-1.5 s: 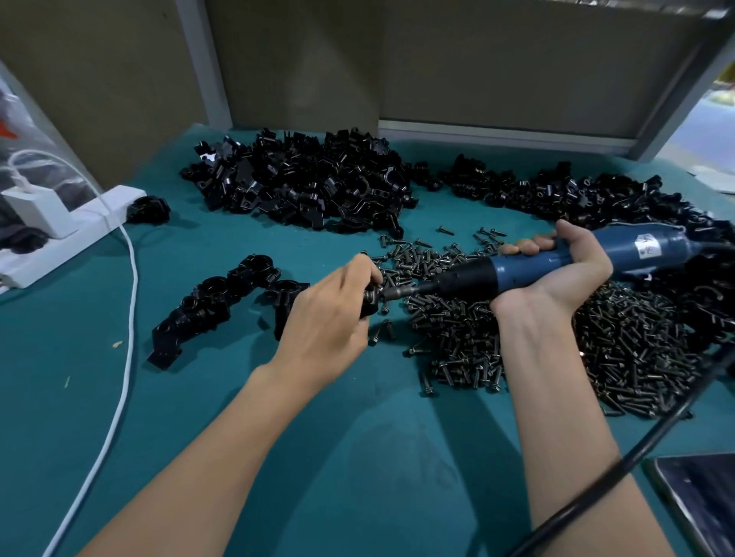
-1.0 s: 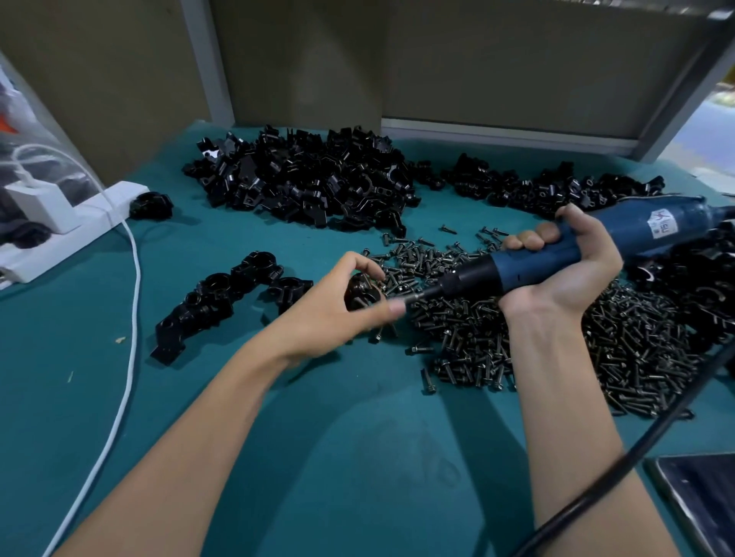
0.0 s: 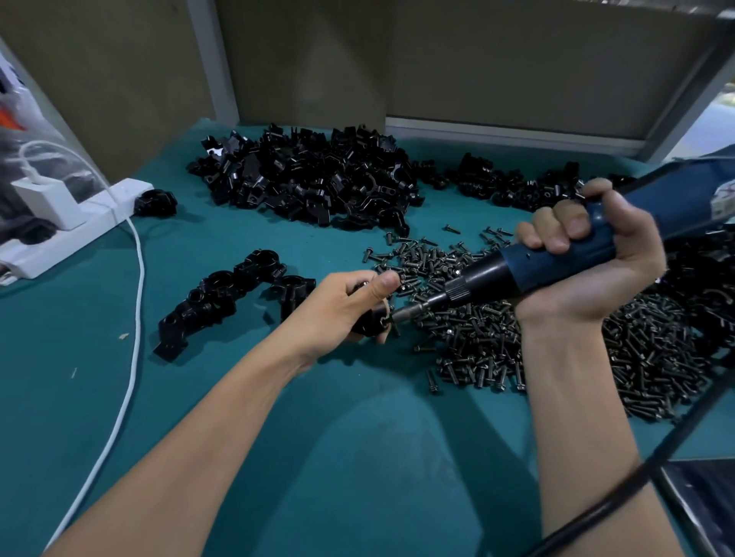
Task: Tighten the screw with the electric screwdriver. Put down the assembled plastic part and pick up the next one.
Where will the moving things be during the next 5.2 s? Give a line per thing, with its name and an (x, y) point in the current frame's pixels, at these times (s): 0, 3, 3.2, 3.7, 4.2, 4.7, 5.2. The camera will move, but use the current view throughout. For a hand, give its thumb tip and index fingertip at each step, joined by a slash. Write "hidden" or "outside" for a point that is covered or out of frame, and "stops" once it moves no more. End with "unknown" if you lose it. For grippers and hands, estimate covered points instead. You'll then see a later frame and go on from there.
blue electric screwdriver: (591, 240) hidden hidden (453, 415) (424, 388) stops
assembled black plastic clamp: (371, 315) (169, 224) stops
black plastic clamp body: hidden hidden hidden (342, 212) (360, 254) (384, 275) (374, 268)

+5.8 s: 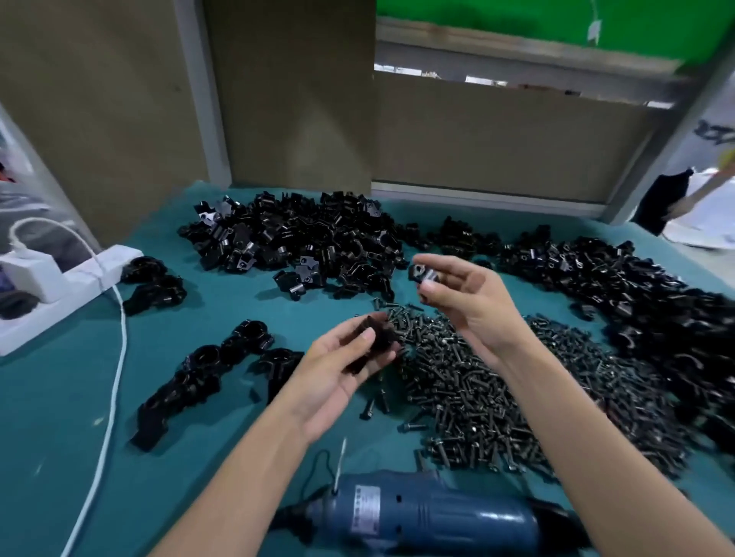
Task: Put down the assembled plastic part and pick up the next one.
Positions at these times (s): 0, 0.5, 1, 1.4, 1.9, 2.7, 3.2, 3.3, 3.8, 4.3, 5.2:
black plastic clamp body: (371, 343) (368, 344) (380, 342) (379, 345) (371, 349) (374, 360) (383, 339) (381, 338) (376, 337) (377, 340) (366, 338)
small black clamp cap: hidden hidden hidden (449, 264) (424, 291) (392, 346) (397, 328) (398, 319) (389, 320) (390, 322) (378, 330)
left hand: (372, 334)/(385, 318) (368, 331)/(382, 317) (387, 342)/(395, 323) (381, 338)/(393, 323) (377, 338)/(382, 319) (382, 341)/(401, 337) (382, 332)/(399, 320) (381, 332)/(390, 309) (379, 330)/(385, 315) (380, 331)/(391, 318) (367, 329)/(374, 323)
right hand: (418, 290)/(412, 262) (554, 283)/(551, 272) (433, 253)/(448, 239) (446, 272)/(446, 256) (424, 295)/(414, 266) (393, 335)/(376, 329) (409, 339)/(401, 304) (406, 329)/(404, 295) (392, 346)/(391, 307) (389, 346)/(393, 309) (522, 319)/(509, 318)

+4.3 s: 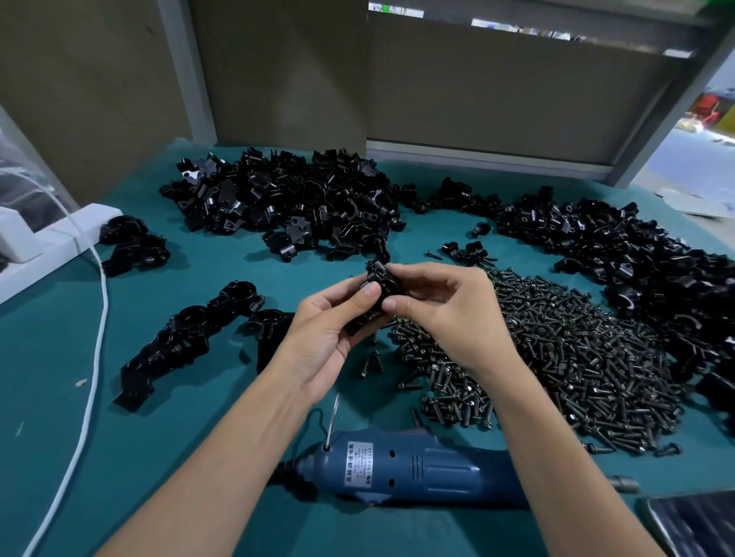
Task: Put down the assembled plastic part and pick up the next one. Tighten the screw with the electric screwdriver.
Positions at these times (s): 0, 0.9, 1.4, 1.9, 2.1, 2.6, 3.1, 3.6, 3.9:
black plastic clamp body: (371, 297) (360, 297) (363, 291) (359, 292) (366, 300) (361, 295) (365, 295) (363, 290) (349, 291)
small black clamp cap: (385, 279) (372, 289) (376, 283) (371, 283) (378, 292) (371, 287) (373, 285) (374, 280) (360, 282)
dark metal screw: hidden hidden hidden hidden hidden (401, 253) (369, 266) hidden hidden
left hand: (373, 287)/(386, 275) (360, 287)/(368, 282) (355, 280)/(371, 276) (351, 278)/(369, 278) (360, 288)/(376, 286) (357, 283)/(370, 281) (365, 288)/(367, 279) (357, 276)/(374, 272) (342, 274)/(358, 271)
right hand: (383, 304)/(388, 266) (520, 280)/(508, 279) (393, 282)/(394, 270) (439, 248)/(425, 231) (452, 262)/(447, 257) (399, 248)/(401, 239) (369, 269)/(378, 263) (417, 277)/(399, 260) (404, 533)/(434, 437)

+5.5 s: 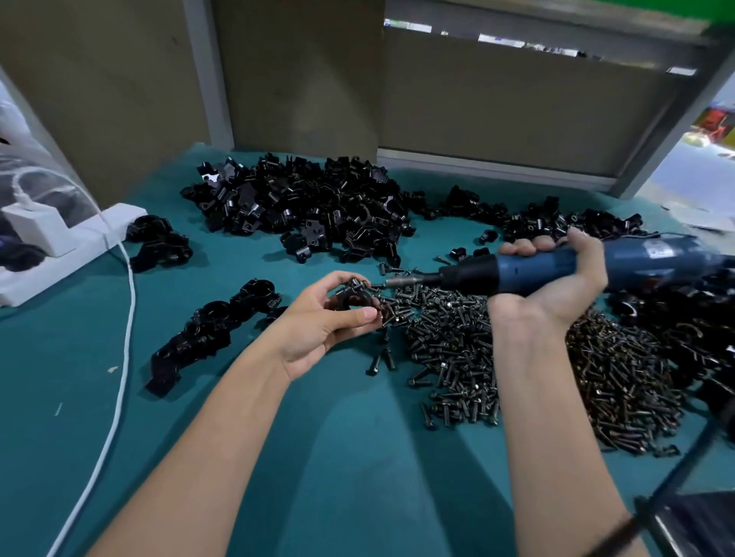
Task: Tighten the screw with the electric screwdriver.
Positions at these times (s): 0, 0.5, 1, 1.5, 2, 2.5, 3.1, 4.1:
blue electric screwdriver: (563, 266) (557, 277) (555, 281) (554, 281) (550, 286) (549, 287) (548, 289) (565, 285)
black plastic clamp body: (351, 300) (363, 311) (367, 318) (368, 322) (370, 324) (371, 328) (372, 330) (379, 334)
small black clamp cap: (367, 296) (379, 308) (382, 316) (383, 321) (385, 323) (385, 327) (387, 330) (393, 335)
left hand: (375, 318)/(370, 288) (386, 331)/(382, 300) (389, 340)/(389, 306) (390, 350)/(390, 314) (392, 346)/(389, 313) (391, 349)/(388, 315) (393, 351)/(389, 319) (396, 358)/(398, 327)
right hand: (555, 252)/(547, 277) (553, 238)/(552, 260) (547, 245)/(544, 260) (548, 247)/(544, 263) (543, 252)/(539, 268) (540, 256)/(540, 271) (538, 257)/(541, 276) (567, 262)/(556, 254)

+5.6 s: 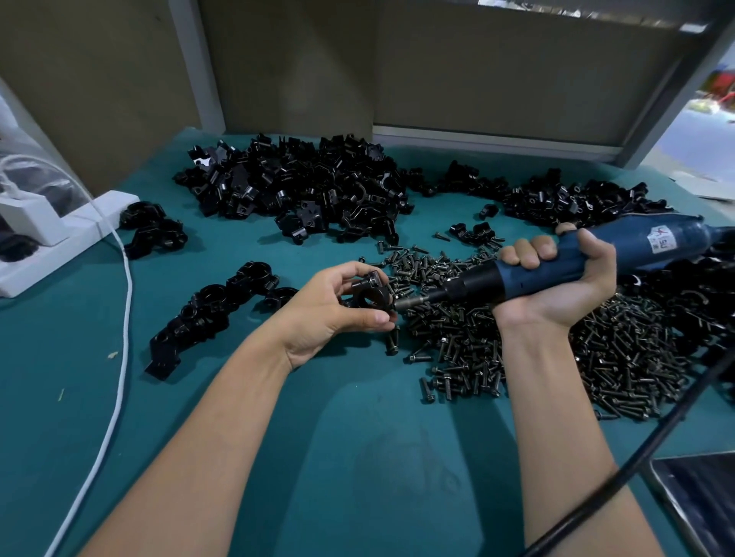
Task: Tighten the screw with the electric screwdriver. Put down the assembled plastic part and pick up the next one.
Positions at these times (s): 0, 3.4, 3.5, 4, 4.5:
blue electric screwdriver: (568, 257) hidden hidden hidden (482, 445)
black plastic clamp body: (367, 295) hidden hidden (183, 240) (183, 240)
black plastic clamp body: hidden hidden hidden (310, 200) (392, 268)
left hand: (388, 327)/(389, 286) (204, 233)/(186, 200) (239, 211)/(232, 181) (302, 212)/(305, 189) (396, 276)/(395, 255)

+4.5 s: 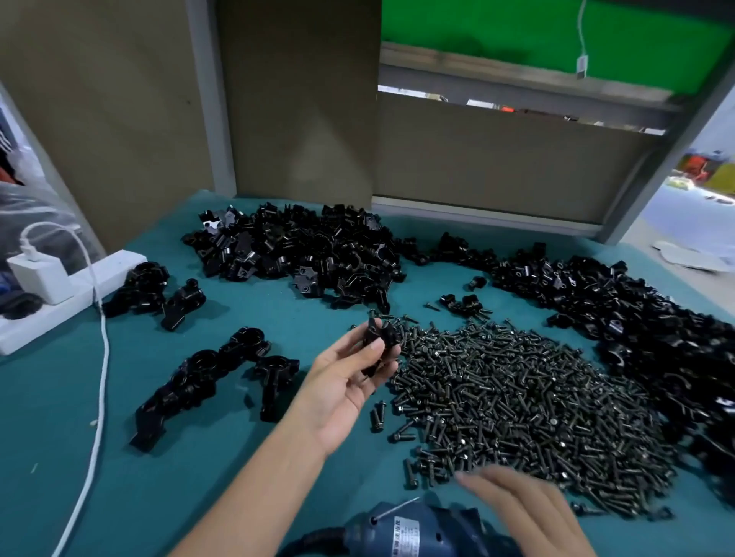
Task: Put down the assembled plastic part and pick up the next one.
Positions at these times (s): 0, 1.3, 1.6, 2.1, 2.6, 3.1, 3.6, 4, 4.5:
small black clamp cap: hidden hidden hidden (436, 279) (415, 279) (388, 327) (387, 332) (391, 343) (390, 341)
left hand: (383, 353)/(384, 329) (389, 342)/(391, 329) (404, 354)/(402, 336) (389, 346)/(389, 330) (386, 339)/(388, 326) (379, 342)/(381, 325) (381, 342)/(385, 328) (379, 344)/(384, 335) (378, 341)/(380, 331)
right hand: (447, 545)/(442, 491) (451, 270)/(445, 255) (436, 263)/(439, 240) (420, 287)/(437, 275) (413, 288)/(413, 271) (386, 348)/(380, 314) (386, 354)/(383, 318) (502, 313)/(491, 308) (471, 308)/(472, 302)

